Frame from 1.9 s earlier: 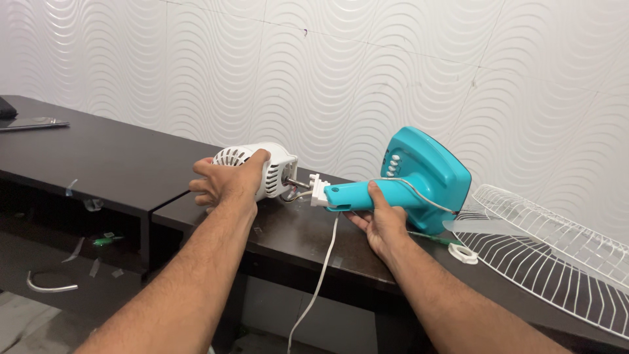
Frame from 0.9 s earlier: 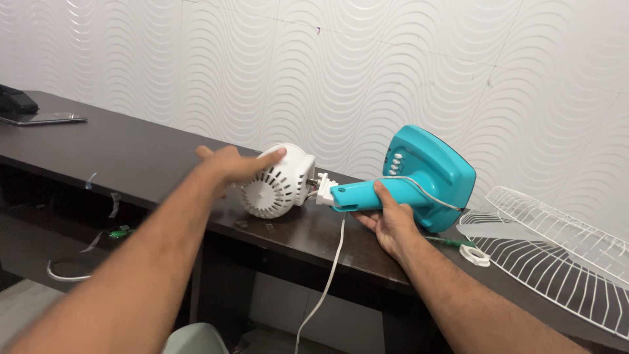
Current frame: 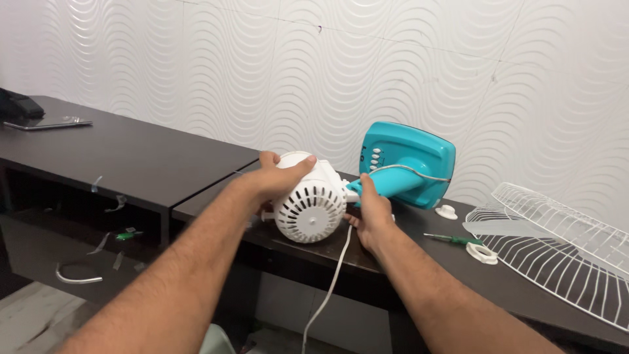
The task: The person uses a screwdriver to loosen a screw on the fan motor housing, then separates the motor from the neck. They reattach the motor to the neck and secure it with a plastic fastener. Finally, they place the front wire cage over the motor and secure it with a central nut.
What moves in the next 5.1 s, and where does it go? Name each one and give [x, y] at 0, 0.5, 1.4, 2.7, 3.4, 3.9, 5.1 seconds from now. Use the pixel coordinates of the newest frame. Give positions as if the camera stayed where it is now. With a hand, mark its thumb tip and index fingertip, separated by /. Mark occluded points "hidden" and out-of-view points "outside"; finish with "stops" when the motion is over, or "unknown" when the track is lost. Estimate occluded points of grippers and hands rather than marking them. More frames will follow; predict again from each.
white fan motor housing: [309, 200] [315, 200] [317, 195] [328, 197] [328, 197] [328, 193] [321, 168]
teal fan base with neck: [404, 172] [405, 170] [419, 177] [426, 173] [425, 169] [430, 167] [458, 182]
left hand: [313, 162]/[271, 158] [323, 167]/[276, 156] [321, 165]/[272, 158] [308, 165]/[279, 171] [332, 163]/[284, 185] [334, 167]/[273, 163] [321, 185]/[303, 126]
right hand: [364, 176]/[353, 185] [382, 178]/[365, 194] [384, 172]/[367, 188] [392, 195]/[395, 201] [406, 163]/[407, 192] [394, 174]/[387, 182] [405, 164]/[387, 188]

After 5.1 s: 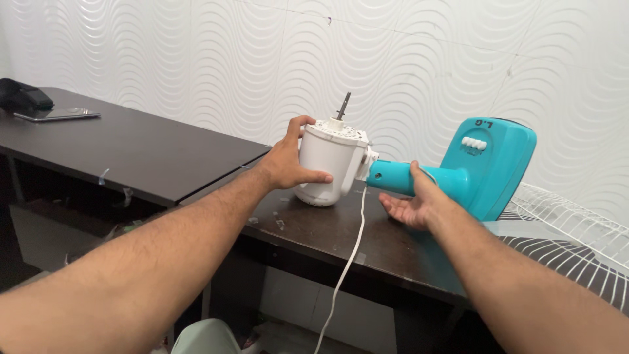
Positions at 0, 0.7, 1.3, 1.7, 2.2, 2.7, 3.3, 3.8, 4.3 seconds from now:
white fan motor housing: [329, 162] [329, 159] [303, 142] [295, 166] stops
teal fan base with neck: [470, 179] [475, 182] [449, 171] [444, 181] [444, 181] [464, 185] stops
white-headed thumb screw: [408, 216] [408, 216] [408, 216] [408, 216] [408, 216] [408, 216] [394, 190] [385, 174] [384, 195]
white power cord: [350, 262] [350, 262] [350, 262] [350, 262] [350, 262] [350, 262] [350, 262] [350, 262] [332, 274]
left hand: [328, 180]/[311, 119] [329, 175]/[301, 113] [303, 177]/[277, 118] [298, 196]/[272, 140] [260, 156]/[262, 128] [423, 198]/[426, 192] [398, 219]/[406, 211] [385, 177]/[387, 167] [334, 231]/[324, 227]
right hand: [415, 160]/[395, 184] [411, 160]/[394, 178] [394, 148]/[374, 163] [375, 160]/[372, 167] [375, 172]/[374, 187] [554, 149]/[544, 156] [444, 194]/[447, 193] [393, 179]/[387, 179] [386, 198]/[381, 194]

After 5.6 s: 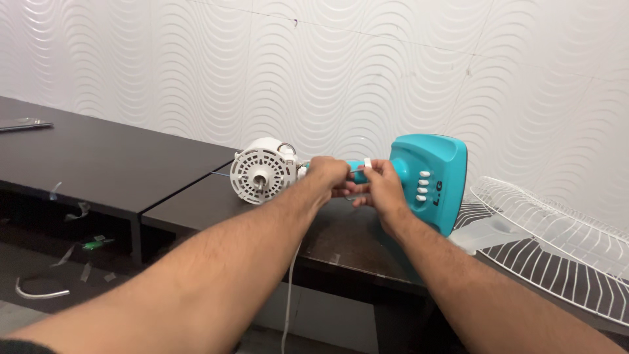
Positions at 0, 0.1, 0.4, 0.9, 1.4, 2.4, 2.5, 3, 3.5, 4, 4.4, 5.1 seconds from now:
white-headed thumb screw: [367, 164] [368, 159] [349, 165] [346, 182] [348, 170] [365, 189] [361, 186] [339, 169] [341, 173] [344, 176] hidden hidden
white power cord: [292, 270] [292, 270] [356, 193] [356, 215] [349, 230] [359, 229] [359, 228] [354, 230] [340, 247] [335, 243] [342, 264] [356, 258]
left hand: [347, 170]/[350, 173] [352, 176]/[353, 180] [361, 223]/[355, 218] [339, 170]/[344, 177] [345, 196]/[347, 205] [341, 194]/[335, 194] [341, 193]/[334, 192] [333, 185]/[329, 191] [331, 190]/[331, 201] [332, 182]/[333, 190] [332, 176]/[337, 189] [334, 173]/[338, 194]
right hand: [367, 167]/[365, 168] [367, 162]/[364, 163] [347, 167]/[347, 169] [347, 186]/[347, 185] [348, 171]/[344, 178] [367, 185]/[362, 187] [360, 174]/[357, 182] [330, 176]/[339, 179] [337, 185]/[342, 203] [331, 174]/[334, 187] [333, 226]/[341, 243] [339, 223]/[342, 230]

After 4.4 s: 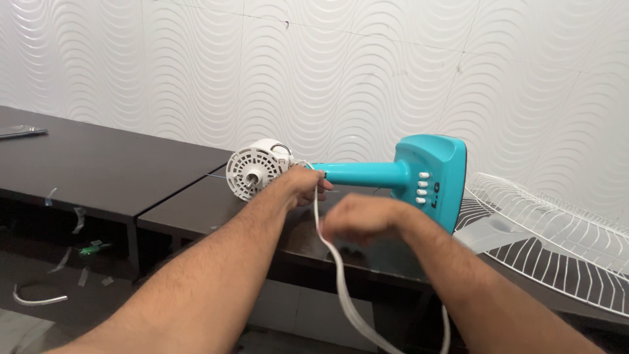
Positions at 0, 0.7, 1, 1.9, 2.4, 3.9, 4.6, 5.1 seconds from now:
teal fan base with neck: [415, 178] [415, 178] [415, 178] [415, 178] [415, 178] [415, 178] [415, 178] [400, 166]
white-headed thumb screw: hidden hidden hidden hidden hidden hidden [342, 140] [321, 150]
white power cord: [337, 261] [351, 255] [318, 255] [323, 245] [352, 253] [298, 257] [440, 291] [440, 291]
left hand: [326, 175]/[331, 187] [328, 172]/[333, 193] [342, 209]/[344, 218] [354, 228]/[349, 238] [337, 180]/[336, 192] [320, 224]/[332, 231] [331, 190]/[326, 197] [311, 176]/[324, 183]
right hand: [327, 224]/[335, 240] [333, 220]/[336, 227] [336, 182]/[338, 197] [343, 180]/[340, 196] [342, 202]/[350, 210] [363, 178]/[356, 190] [346, 145]/[341, 136] [326, 151]/[328, 147]

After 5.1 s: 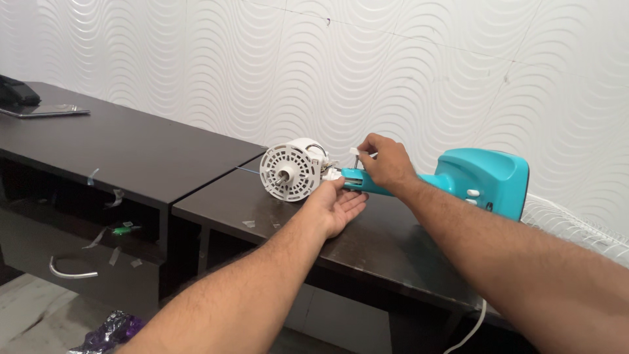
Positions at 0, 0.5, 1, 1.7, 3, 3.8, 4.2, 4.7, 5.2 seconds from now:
left hand: [342, 179]/[353, 187] [338, 175]/[355, 184] [337, 175]/[353, 183] [338, 175]/[348, 181] [338, 175]/[349, 181] [339, 175]/[350, 182] [338, 169]/[339, 175] stops
right hand: [362, 155]/[364, 151] [359, 156]/[363, 152] [359, 162]/[360, 156] [379, 150]/[380, 152] [357, 162]/[363, 157] [365, 155]/[356, 151] [368, 196]/[363, 167] [359, 184]/[360, 161] [366, 164]/[354, 154]

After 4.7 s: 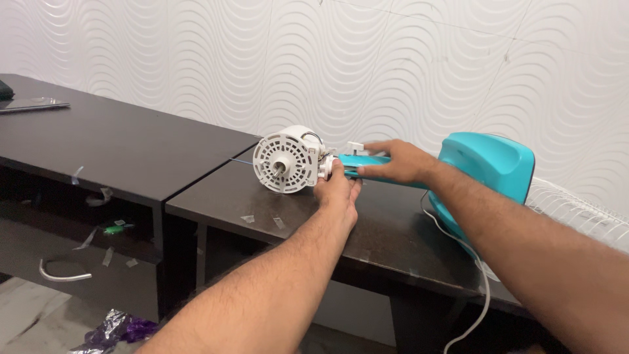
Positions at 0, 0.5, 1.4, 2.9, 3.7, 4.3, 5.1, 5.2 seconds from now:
teal fan base with neck: [473, 172] [474, 173] [478, 170] [475, 169] [477, 169] [477, 170] [486, 168] [486, 164]
right hand: [360, 172]/[360, 149] [367, 152]/[353, 142] [359, 153]/[352, 141] [355, 146]/[362, 140] [366, 149]/[354, 139] [358, 151]/[355, 144] [352, 148]/[349, 145] [354, 147]/[349, 148]

